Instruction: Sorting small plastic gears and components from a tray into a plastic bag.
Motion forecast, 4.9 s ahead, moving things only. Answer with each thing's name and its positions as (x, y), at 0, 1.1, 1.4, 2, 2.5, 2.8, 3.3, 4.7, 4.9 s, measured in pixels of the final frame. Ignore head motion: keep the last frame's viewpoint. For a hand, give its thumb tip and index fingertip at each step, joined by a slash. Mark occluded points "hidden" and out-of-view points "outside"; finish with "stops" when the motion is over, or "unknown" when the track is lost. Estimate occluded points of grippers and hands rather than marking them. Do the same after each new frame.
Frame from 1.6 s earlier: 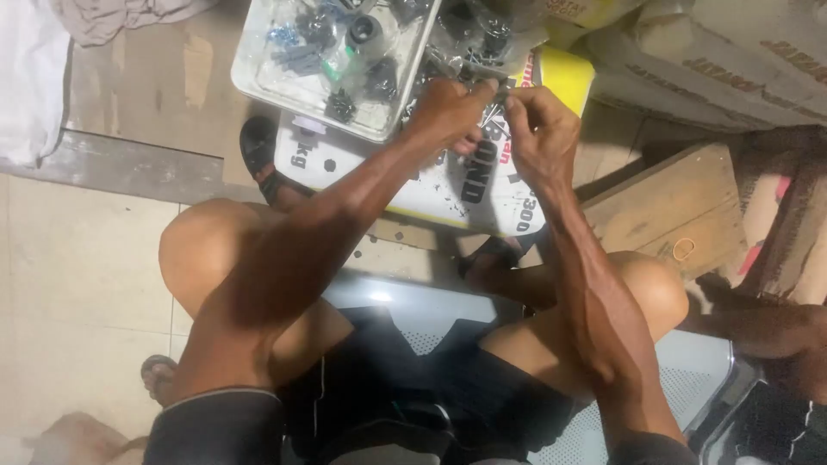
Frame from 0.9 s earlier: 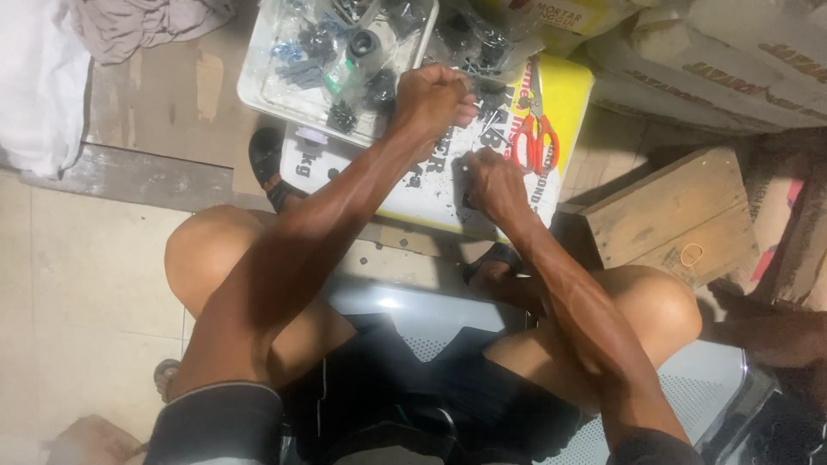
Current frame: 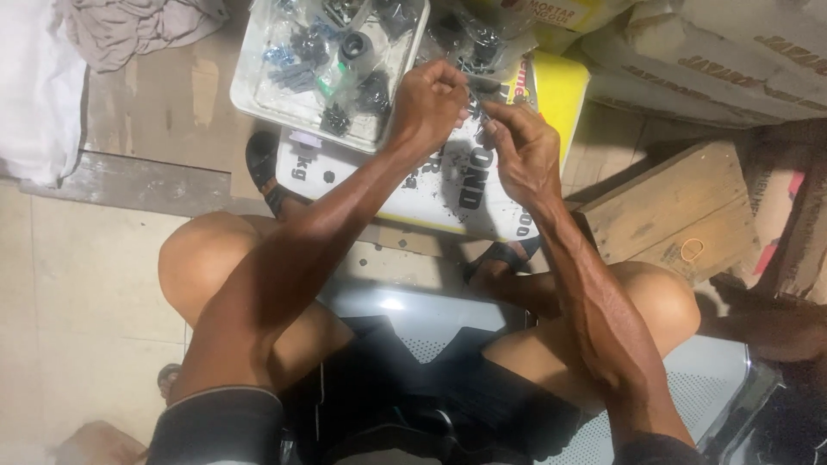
small clear plastic bag: (473, 101) (456, 85) (462, 90) (470, 106) (466, 98) (461, 94) (478, 101) (464, 97) (453, 93)
left hand: (465, 90)/(467, 87) (458, 86)/(455, 90) (465, 94)/(459, 100) (458, 115)/(467, 123) (460, 101)/(463, 102) (454, 101)/(459, 103) (471, 93)/(474, 97) (459, 94)/(465, 102) (442, 87)/(451, 100)
right hand: (493, 119)/(483, 108) (461, 103)/(459, 107) (465, 110)/(465, 115) (476, 112)/(477, 124) (485, 117)/(488, 130) (493, 125)/(478, 131) (488, 107)/(484, 118) (466, 94)/(469, 97) (458, 110)/(458, 122)

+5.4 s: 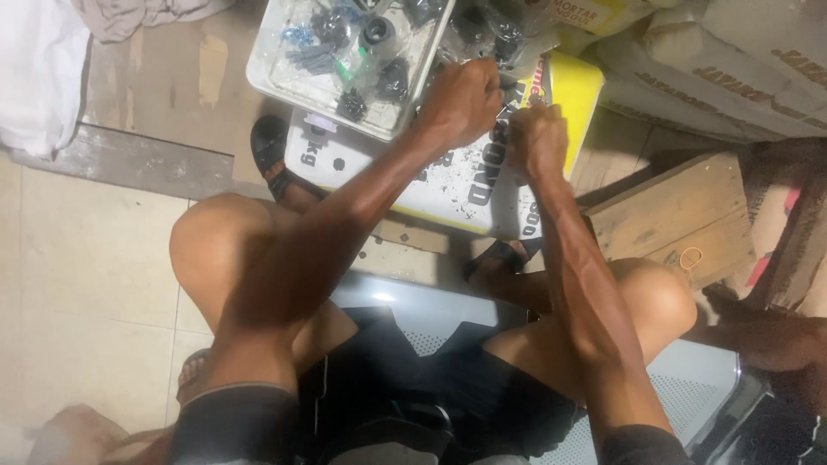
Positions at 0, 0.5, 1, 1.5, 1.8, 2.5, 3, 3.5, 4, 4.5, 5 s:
small clear plastic bag: (504, 90) (508, 95) (514, 92) (522, 83) (545, 90) (537, 89) (543, 97) (518, 89) (496, 97) (506, 88) (510, 88)
left hand: (491, 93)/(493, 102) (493, 103)/(495, 104) (502, 106)/(501, 115) (522, 86)/(515, 91) (539, 93)/(541, 92) (526, 84)/(528, 85) (523, 107)/(544, 106) (503, 79)/(517, 86) (476, 120)/(488, 127) (492, 92)/(491, 100) (497, 101)/(492, 111)
right hand: (521, 119)/(514, 132) (530, 109)/(526, 101) (512, 80)/(506, 113) (533, 83)/(543, 97) (553, 91)/(553, 95) (552, 102)/(542, 86) (533, 105)/(524, 84) (520, 115)/(529, 65) (517, 117)/(499, 127) (528, 92)/(518, 99) (518, 95)/(520, 121)

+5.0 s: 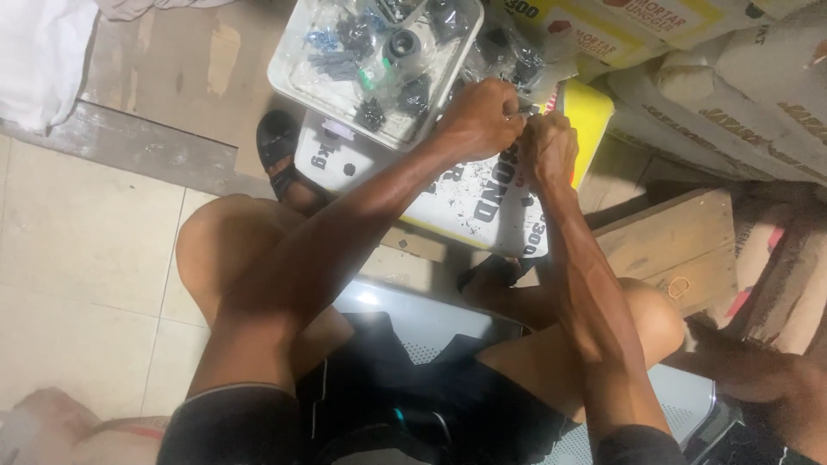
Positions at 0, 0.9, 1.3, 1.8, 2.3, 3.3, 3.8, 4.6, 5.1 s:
small clear plastic bag: (527, 111) (509, 103) (530, 112) (541, 120) (542, 107) (541, 74) (543, 131) (536, 145) (568, 127)
left hand: (516, 123)/(511, 133) (506, 95)/(510, 94) (519, 105)/(518, 105) (533, 115)/(533, 113) (533, 90)/(532, 95) (537, 74)/(540, 79) (530, 131)/(529, 137) (523, 147)/(508, 164) (556, 115)/(545, 128)
right hand: (532, 116)/(532, 143) (515, 140)/(513, 151) (558, 118)/(562, 121) (559, 120)/(558, 129) (547, 116)/(541, 106) (496, 147)/(491, 144) (558, 155)/(551, 140) (549, 145)/(542, 150) (580, 135)/(596, 131)

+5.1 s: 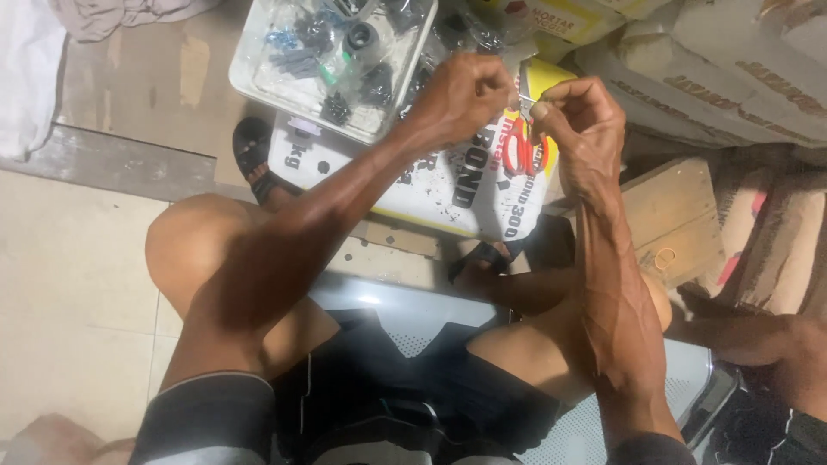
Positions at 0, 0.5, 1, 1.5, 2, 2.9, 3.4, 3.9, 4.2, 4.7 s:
small clear plastic bag: (525, 101) (513, 120) (512, 106) (467, 93) (484, 94) (516, 107) (504, 111) (509, 104) (489, 76) (466, 60)
left hand: (513, 91)/(505, 105) (505, 118)/(499, 130) (513, 102)/(501, 110) (458, 97)/(458, 116) (476, 101)/(471, 121) (489, 107)/(499, 127) (494, 118)/(493, 132) (506, 93)/(508, 102) (477, 83)/(482, 76) (456, 59)/(460, 68)
right hand: (536, 106)/(551, 101) (519, 126)/(526, 126) (520, 106)/(525, 111) (503, 149)/(509, 145) (493, 124)/(488, 125) (540, 118)/(542, 114) (507, 114)/(508, 115) (506, 110)/(513, 112) (498, 134)/(494, 138) (480, 119)/(476, 127)

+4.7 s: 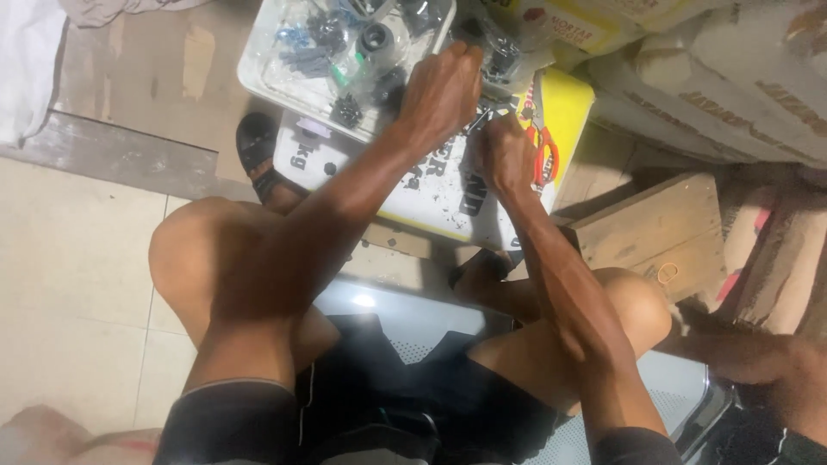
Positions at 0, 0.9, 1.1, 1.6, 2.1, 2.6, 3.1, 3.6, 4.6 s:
small clear plastic bag: (481, 65) (515, 104) (527, 110) (502, 121) (507, 107) (479, 86) (510, 111) (526, 119) (514, 111)
left hand: (471, 63)/(474, 72) (490, 111)/(495, 121) (500, 105)/(491, 126) (490, 114)/(486, 131) (500, 106)/(504, 106) (468, 75)/(476, 84) (490, 133)/(486, 131) (513, 122)/(507, 134) (504, 101)/(507, 111)
right hand: (490, 125)/(486, 132) (532, 117)/(542, 111) (549, 114)/(555, 111) (505, 119)/(511, 119) (507, 117)/(518, 105) (504, 123)/(498, 120) (456, 143)/(452, 158) (535, 135)/(543, 128) (514, 119)/(525, 119)

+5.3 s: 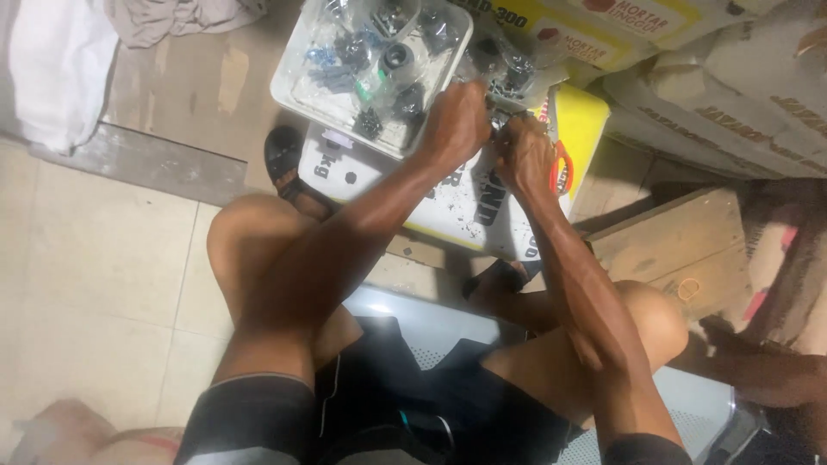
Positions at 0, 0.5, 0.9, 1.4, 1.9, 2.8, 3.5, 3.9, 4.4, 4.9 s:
small clear plastic bag: (491, 106) (494, 95) (531, 112) (529, 124) (535, 105) (496, 76) (523, 111) (532, 109) (516, 100) (497, 106)
left hand: (481, 109)/(477, 106) (486, 95)/(489, 97) (516, 116)/(516, 128) (521, 125)/(514, 137) (527, 98)/(529, 110) (488, 86)/(492, 98) (509, 116)/(509, 124) (525, 111)/(503, 124) (517, 97)/(502, 94) (482, 107)/(490, 124)
right hand: (515, 148)/(508, 142) (489, 141)/(485, 144) (555, 118)/(557, 118) (536, 131)/(535, 129) (542, 116)/(543, 118) (471, 139)/(470, 137) (552, 119)/(545, 103) (556, 119)/(550, 110) (535, 115)/(534, 126) (505, 122)/(505, 130)

